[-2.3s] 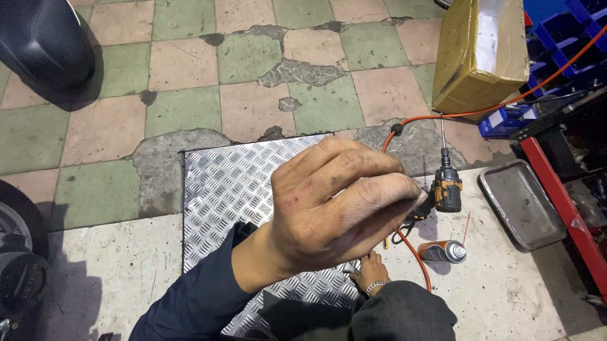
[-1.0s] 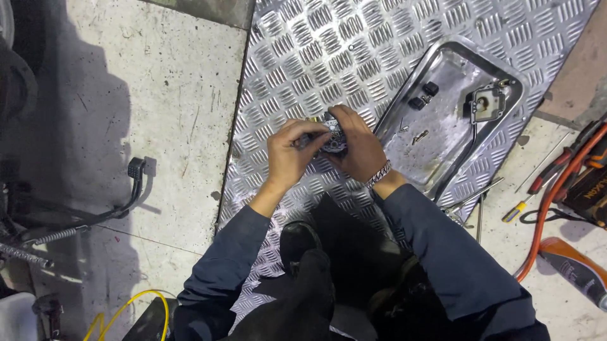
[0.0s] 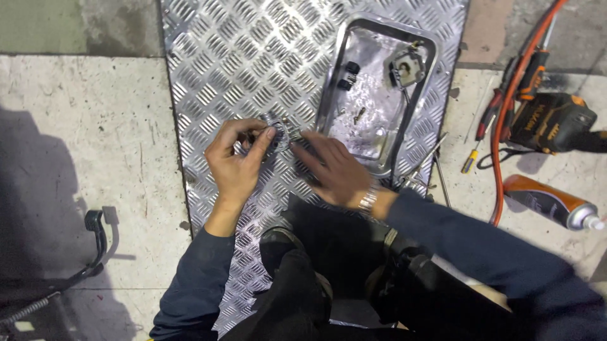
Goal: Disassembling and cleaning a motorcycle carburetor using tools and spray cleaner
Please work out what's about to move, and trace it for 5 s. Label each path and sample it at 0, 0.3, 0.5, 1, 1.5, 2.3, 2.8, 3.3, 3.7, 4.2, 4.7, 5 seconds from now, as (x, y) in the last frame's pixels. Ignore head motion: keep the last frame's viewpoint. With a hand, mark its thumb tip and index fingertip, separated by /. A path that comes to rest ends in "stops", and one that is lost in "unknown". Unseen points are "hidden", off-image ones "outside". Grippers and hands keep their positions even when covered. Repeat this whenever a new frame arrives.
carburetor cleaner spray can: (552, 203) (552, 203) (552, 203) (570, 202) (508, 184) (447, 137) (447, 135) (448, 132) (446, 132) (516, 131) (522, 61) (521, 59)
small thin metal jet: (274, 126) (382, 96) (389, 75) (371, 97) (351, 119) (340, 143) (340, 143) (340, 148) (338, 151) (349, 138) (355, 133) (361, 107)
left hand: (276, 127)/(267, 124) (380, 102)/(377, 95) (385, 85)/(386, 78) (346, 105)/(339, 93) (343, 116)/(332, 105) (337, 148)/(328, 139) (336, 149)/(327, 140) (337, 155)/(328, 145) (333, 158)/(325, 148) (345, 145)/(340, 132) (352, 146)/(348, 132) (331, 115)/(331, 102)
right hand: (303, 179)/(293, 147) (418, 235)/(398, 223) (437, 232)/(435, 214) (562, 196)/outside (484, 174)/(535, 140) (424, 120)/(449, 89) (425, 121)/(451, 90) (428, 124)/(452, 92) (427, 127)/(450, 93) (493, 136)/(565, 109) (511, 61)/(574, 32) (506, 68)/outside

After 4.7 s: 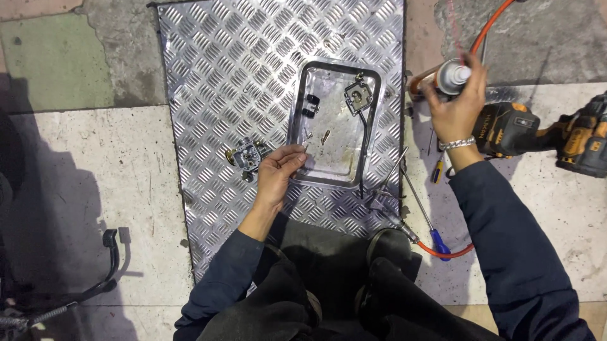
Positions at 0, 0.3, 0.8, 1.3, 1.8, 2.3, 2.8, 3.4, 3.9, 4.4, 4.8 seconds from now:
carburetor cleaner spray can: (442, 80) (446, 78) (446, 78) (446, 78) (446, 78) (446, 78) (446, 78) (446, 78) (433, 212) (373, 252) (372, 253)
air blow gun with orange hose: (383, 207) (383, 207) (381, 201) (386, 196) (392, 207) (397, 209) (364, 230) stops
brass jet tube: (325, 136) (325, 136) (325, 136) (325, 136) (325, 136) (338, 143) (358, 152) (350, 179) (319, 163) (305, 166) (306, 169)
small thin metal jet: (306, 148) (310, 127) (317, 93) hidden hidden hidden hidden hidden hidden hidden hidden
left hand: (304, 159)/(301, 147) (284, 135)/(283, 125) (316, 102)/(316, 93) (342, 92)/(348, 79) (316, 139)/(316, 132) (336, 141)/(331, 139) (353, 156)/(358, 143) (352, 185)/(351, 173) (321, 167)/(319, 159) (306, 168)/(306, 163) (307, 171)/(309, 166)
right hand: (421, 80)/(465, 53) (425, 86)/(500, 59) (375, 221)/(385, 189) (386, 218)/(393, 190) (393, 227)/(403, 195) (391, 218)/(402, 196) (517, 137)/(563, 141) (424, 91)/(489, 58) (421, 220)/(467, 178) (352, 263)/(365, 226) (349, 260)/(363, 222)

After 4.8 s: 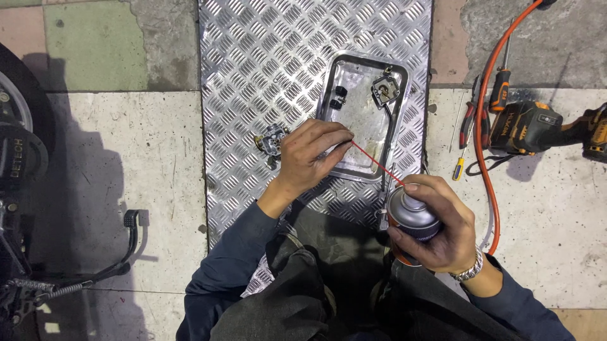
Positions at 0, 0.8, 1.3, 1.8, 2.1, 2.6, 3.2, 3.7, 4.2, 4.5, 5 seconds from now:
carburetor cleaner spray can: (413, 222) (419, 214) (419, 213) (409, 199) (409, 196) (408, 197) (401, 205) (401, 206) (450, 140) (456, 136) (465, 138)
brass jet tube: (350, 138) (358, 146) (357, 147) (348, 132) (349, 131) (348, 129) (345, 129) (346, 130) (341, 128) (342, 130) (347, 135)
left hand: (350, 141)/(353, 136) (353, 148)/(356, 144) (353, 151)/(355, 146) (345, 134)/(346, 130) (346, 133)/(346, 130) (344, 132)/(345, 127) (348, 133)/(346, 123) (348, 134)/(347, 125) (344, 131)/(342, 122) (343, 133)/(340, 125) (346, 139)/(348, 130)
right hand: (390, 228)/(408, 188) (405, 204)/(427, 161) (401, 205)/(420, 161) (395, 183)/(415, 144) (397, 179)/(417, 140) (402, 177)/(422, 137) (390, 196)/(411, 157) (389, 196)/(410, 159) (438, 135)/(487, 106) (446, 134)/(488, 116) (385, 238)/(386, 199)

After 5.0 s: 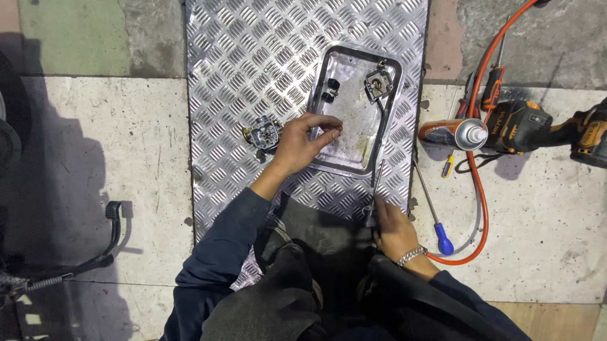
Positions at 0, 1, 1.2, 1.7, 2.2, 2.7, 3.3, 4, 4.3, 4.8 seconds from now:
air blow gun with orange hose: (373, 213) (414, 202) (414, 202) (407, 213) (401, 212) (403, 211) (408, 210) (411, 201) (389, 215) (374, 224)
left hand: (338, 134)/(340, 124) (346, 136)/(351, 127) (347, 137)/(353, 128) (334, 127)/(335, 118) (330, 127)/(329, 122) (341, 132)/(342, 118) (343, 137)/(348, 128) (331, 128)/(330, 115) stops
right hand: (375, 232)/(377, 194) (398, 201)/(398, 184) (399, 200)/(400, 182) (398, 213)/(396, 191) (390, 215)/(390, 196) (392, 214)/(392, 196) (394, 214)/(397, 197) (400, 207)/(401, 187) (378, 223)/(385, 198) (370, 233)/(365, 201)

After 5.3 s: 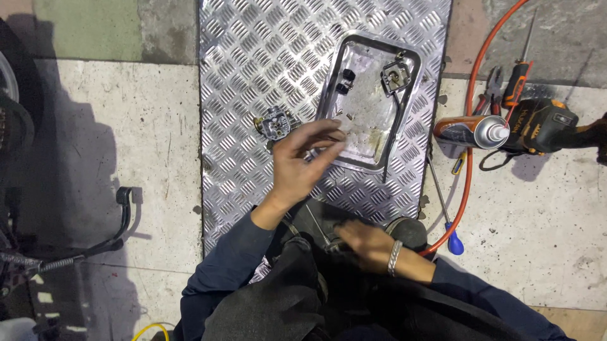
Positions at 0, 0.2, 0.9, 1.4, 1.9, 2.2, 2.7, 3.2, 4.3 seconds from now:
metal carburetor body: (276, 125) (276, 125) (251, 120) (278, 139) (388, 181) (431, 181) (446, 180) (434, 183) (419, 187)
brass jet tube: (343, 138) (318, 138) (250, 138) (291, 155) (355, 175) (380, 175) (383, 172) (379, 176) (381, 182)
left hand: (346, 146)/(337, 122) (273, 128)/(263, 114) (251, 138)/(242, 130) (290, 157)/(285, 152) (358, 183)/(346, 173) (381, 183)/(373, 167) (378, 181)/(381, 172) (377, 183)/(372, 176) (379, 189)/(371, 181)
right hand: (353, 249)/(341, 232) (327, 202)/(324, 170) (277, 151)/(271, 116) (298, 172)/(303, 131) (343, 185)/(358, 149) (364, 186)/(383, 150) (367, 184)/(388, 147) (363, 190)/(385, 151) (365, 193)/(386, 159)

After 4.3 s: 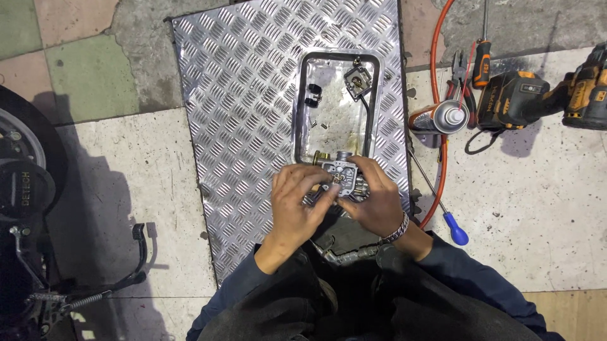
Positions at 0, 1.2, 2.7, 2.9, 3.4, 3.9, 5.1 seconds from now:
metal carburetor body: (341, 178) (334, 162) (316, 157) (321, 157) (315, 160) (310, 161) (318, 167)
red and black pliers: (459, 83) (459, 83) (340, 208) (348, 209) (340, 212) (328, 214) (334, 210)
brass jet tube: (338, 180) (337, 171) (328, 160) (333, 158) (327, 161) (319, 163) (324, 169)
left hand: (337, 188)/(328, 181) (299, 144)/(335, 145) (288, 153)/(309, 138) (290, 161)/(308, 138) (286, 168)/(301, 137) (276, 170)/(299, 137) (290, 176)/(318, 139)
right hand: (336, 194)/(347, 159) (449, 113)/(471, 84) (348, 218)/(347, 243) (356, 217)/(350, 235) (351, 226)/(343, 239) (341, 227)/(329, 241) (335, 255)/(337, 253)

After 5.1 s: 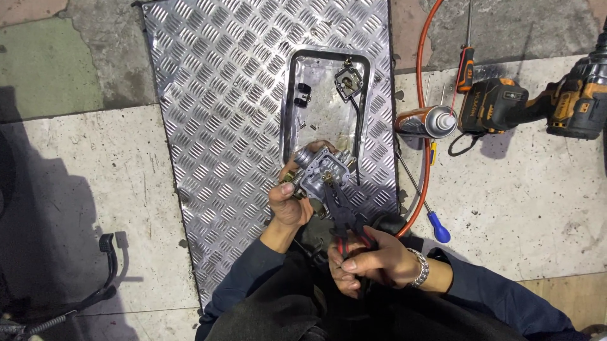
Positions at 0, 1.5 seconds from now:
metal carburetor body: (322, 175) (341, 178)
red and black pliers: (345, 223) (356, 217)
left hand: (293, 186)/(320, 145) (320, 160)/(331, 163)
right hand: (345, 269)/(344, 265) (366, 165)/(352, 166)

